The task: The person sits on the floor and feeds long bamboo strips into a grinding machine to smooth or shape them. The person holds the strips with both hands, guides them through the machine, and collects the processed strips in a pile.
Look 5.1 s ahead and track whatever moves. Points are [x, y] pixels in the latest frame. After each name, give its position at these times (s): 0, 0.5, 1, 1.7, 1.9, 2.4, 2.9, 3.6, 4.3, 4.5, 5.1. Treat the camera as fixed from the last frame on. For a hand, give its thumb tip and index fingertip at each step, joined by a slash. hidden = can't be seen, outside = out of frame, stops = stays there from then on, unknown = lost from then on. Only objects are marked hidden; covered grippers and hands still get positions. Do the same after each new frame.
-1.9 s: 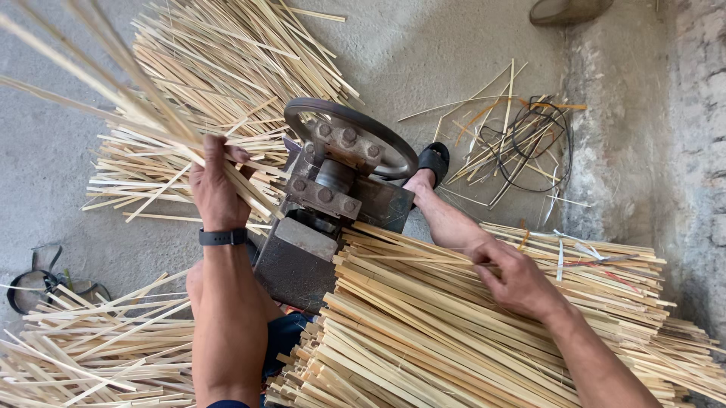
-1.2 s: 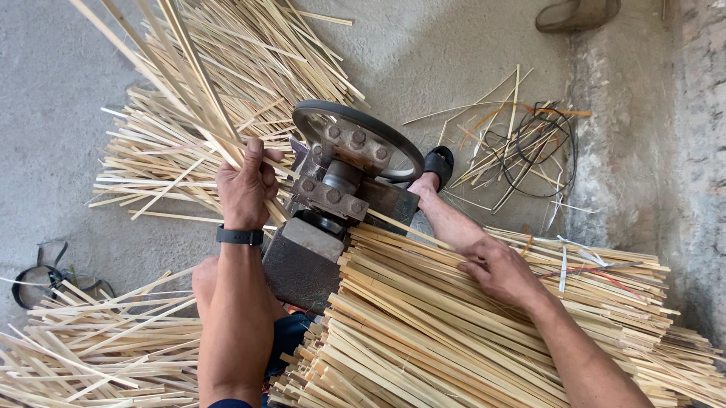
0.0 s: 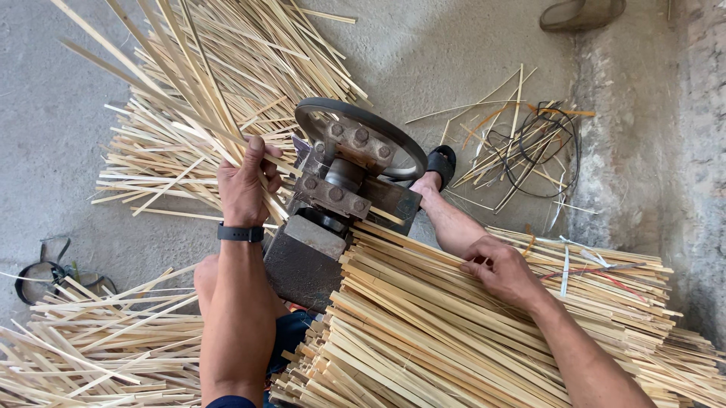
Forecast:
bunch of thin bamboo strips: [210, 117] [164, 122] [210, 117] [204, 118] [205, 119] [160, 128] [185, 117] [165, 122] [206, 113] [177, 122] [218, 111]
bamboo strip: hidden [432, 232] [286, 168] hidden hidden hidden hidden hidden hidden hidden hidden
bamboo strip: hidden hidden hidden [417, 230] [388, 220] hidden hidden hidden hidden hidden hidden
bamboo strip: hidden hidden hidden hidden hidden [442, 233] [410, 228] hidden hidden hidden hidden
bamboo strip: hidden hidden hidden hidden hidden hidden hidden [435, 237] [279, 164] hidden hidden
bamboo strip: hidden hidden hidden hidden hidden hidden hidden hidden hidden [443, 244] [407, 227]
left hand: [252, 140]/[257, 143] [207, 136]/[224, 147] [254, 139]/[259, 141] [253, 146]/[252, 141] [251, 141]/[252, 137] [211, 140]/[222, 146] [229, 139]/[230, 133] [214, 137]/[223, 138] [249, 139]/[252, 140] [214, 135]/[222, 133] [267, 145]/[259, 129]
right hand: [463, 268]/[466, 261] [465, 254]/[466, 249] [459, 272]/[461, 266] [446, 265]/[447, 242] [462, 271]/[463, 265] [494, 260]/[493, 251] [449, 265]/[450, 243] [479, 267]/[479, 258] [471, 273]/[471, 267] [488, 272]/[485, 264] [452, 251]/[449, 246]

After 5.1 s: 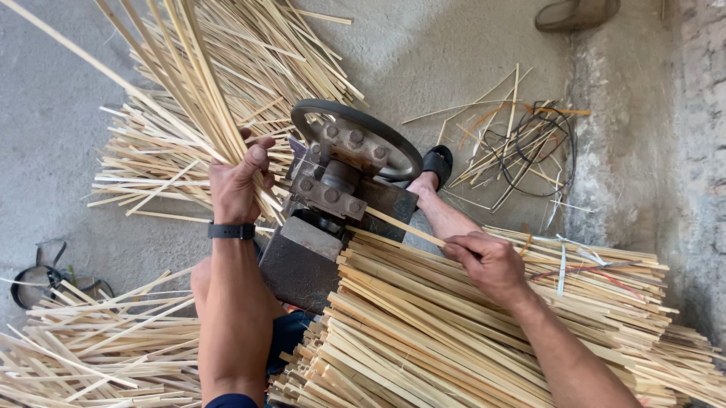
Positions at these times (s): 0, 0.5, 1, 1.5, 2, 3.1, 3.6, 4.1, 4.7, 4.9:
bunch of thin bamboo strips: [210, 113] [200, 115] [165, 113] [200, 116] [158, 126] [189, 108] [189, 114] [189, 112] [164, 118] [162, 117]
bamboo strip: [403, 226] [273, 166] hidden hidden hidden hidden hidden hidden hidden hidden
bamboo strip: hidden [425, 250] [418, 230] [281, 170] hidden hidden hidden hidden hidden hidden
bamboo strip: hidden hidden hidden hidden hidden hidden [446, 262] [421, 233] hidden hidden
dark-spotted bamboo strip: hidden hidden hidden hidden hidden hidden hidden hidden [442, 244] [425, 238]
left hand: [259, 146]/[252, 131] [244, 142]/[238, 130] [218, 138]/[222, 134] [254, 146]/[253, 141] [206, 149]/[214, 139] [256, 158]/[248, 138] [240, 144]/[243, 133] [250, 151]/[238, 134] [215, 142]/[220, 129] [218, 140]/[218, 128]
right hand: [448, 248]/[445, 244] [460, 266]/[459, 261] [468, 252]/[462, 250] [470, 275]/[470, 270] [500, 274]/[499, 268] [451, 257]/[448, 254] [484, 276]/[480, 271] [453, 263]/[450, 245] [496, 263]/[489, 254] [477, 263]/[471, 257]

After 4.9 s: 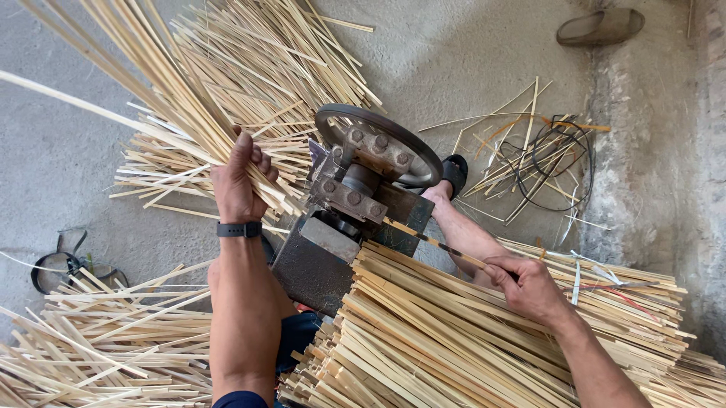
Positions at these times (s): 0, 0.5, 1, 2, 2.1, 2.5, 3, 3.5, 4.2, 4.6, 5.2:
bunch of thin bamboo strips: [191, 111] [228, 110] [219, 113] [223, 110] [224, 108] [214, 108] [187, 112] [258, 99] [186, 122] [222, 112] [210, 121]
dark-spotted bamboo strip: [437, 245] [425, 236] [171, 95] hidden hidden hidden hidden hidden hidden hidden hidden
left hand: [242, 136]/[242, 125] [278, 149]/[264, 129] [265, 142]/[257, 127] [274, 153]/[262, 129] [275, 149]/[278, 146] [260, 140]/[256, 128] [236, 139]/[232, 128] [303, 147]/[309, 146] [242, 147]/[251, 148] [272, 162]/[272, 151] [254, 148]/[260, 148]
right hand: [488, 272]/[482, 266] [466, 270]/[463, 258] [481, 286]/[477, 284] [458, 266]/[459, 253] [452, 273]/[454, 248] [502, 281]/[497, 273] [478, 263]/[475, 257] [483, 291]/[491, 287] [490, 271]/[491, 256] [456, 276]/[460, 252] [484, 292]/[484, 289]

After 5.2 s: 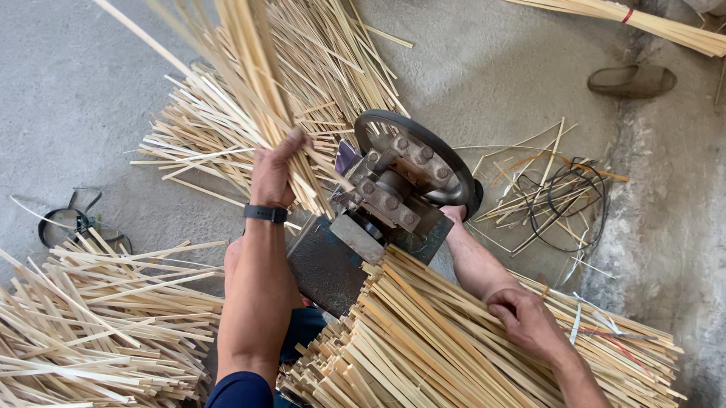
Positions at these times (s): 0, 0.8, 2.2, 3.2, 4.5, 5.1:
bunch of thin bamboo strips: [261, 96] [277, 95] [279, 84] [294, 79] [287, 84] [277, 88]
left hand: [299, 130]/[302, 131] [315, 140]/[307, 122] [315, 133]/[310, 123] [328, 144]/[323, 135] [319, 141]/[316, 138] [309, 130]/[312, 127]
right hand: [492, 309]/[491, 306] [514, 306]/[512, 291] [505, 292]/[506, 282] [490, 287]/[491, 268] [483, 285]/[483, 269] [509, 304]/[503, 293]

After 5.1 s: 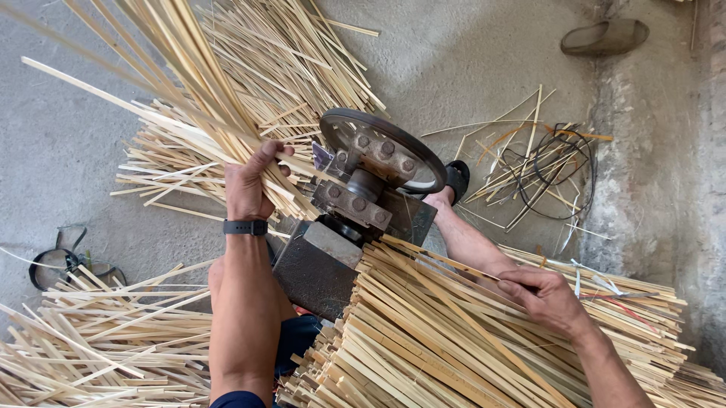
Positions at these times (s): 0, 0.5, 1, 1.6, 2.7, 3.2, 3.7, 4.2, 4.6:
bunch of thin bamboo strips: [213, 111] [204, 110] [217, 107] [115, 130] [12, 215] outside outside hidden hidden
dark-spotted bamboo strip: [454, 264] [433, 243] [170, 92] hidden hidden hidden hidden hidden hidden
left hand: [270, 144]/[275, 140] [256, 143]/[250, 138] [271, 145]/[277, 144] [174, 149]/[172, 133] [135, 221]/[144, 205] outside [142, 318]/[66, 327] [297, 160]/[289, 141] [312, 156]/[306, 140]
right hand: [502, 289]/[496, 279] [468, 272]/[464, 258] [501, 296]/[498, 287] [467, 287]/[470, 268] [484, 286]/[492, 278] unknown

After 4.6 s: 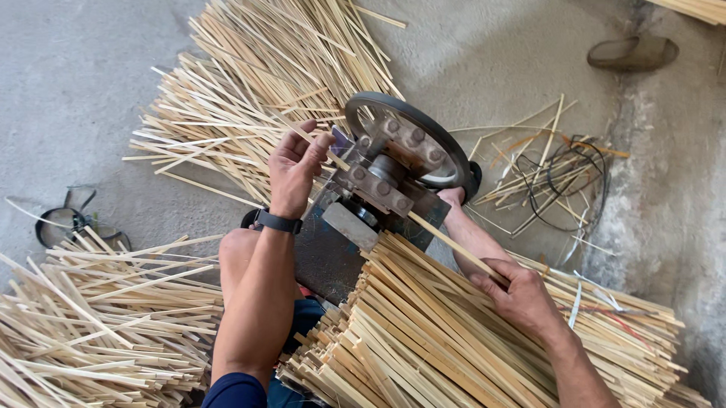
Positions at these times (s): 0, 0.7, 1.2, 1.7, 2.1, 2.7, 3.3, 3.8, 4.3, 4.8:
small bunch of thin bamboo strips: [306, 138] [245, 95] [275, 91] [213, 86] [268, 97] [226, 103] [274, 92] [218, 88] [275, 92] [212, 89]
bamboo strip: hidden hidden hidden hidden hidden hidden hidden hidden [465, 254] [488, 253]
left hand: [321, 138]/[316, 123] [266, 116]/[278, 107] [303, 121]/[312, 126] [246, 113]/[266, 113] [298, 118]/[307, 127] [250, 116]/[272, 118] [302, 119]/[312, 128] [251, 114]/[273, 123] [301, 117]/[311, 131] [250, 113]/[268, 117]
right hand: [472, 280]/[477, 266] [494, 288]/[492, 274] [488, 263]/[486, 258] [490, 273]/[489, 257] [479, 280]/[481, 272] [504, 277]/[506, 267] [482, 281]/[486, 264] [485, 263]/[482, 253] [494, 277]/[494, 269] [534, 287]/[534, 279]

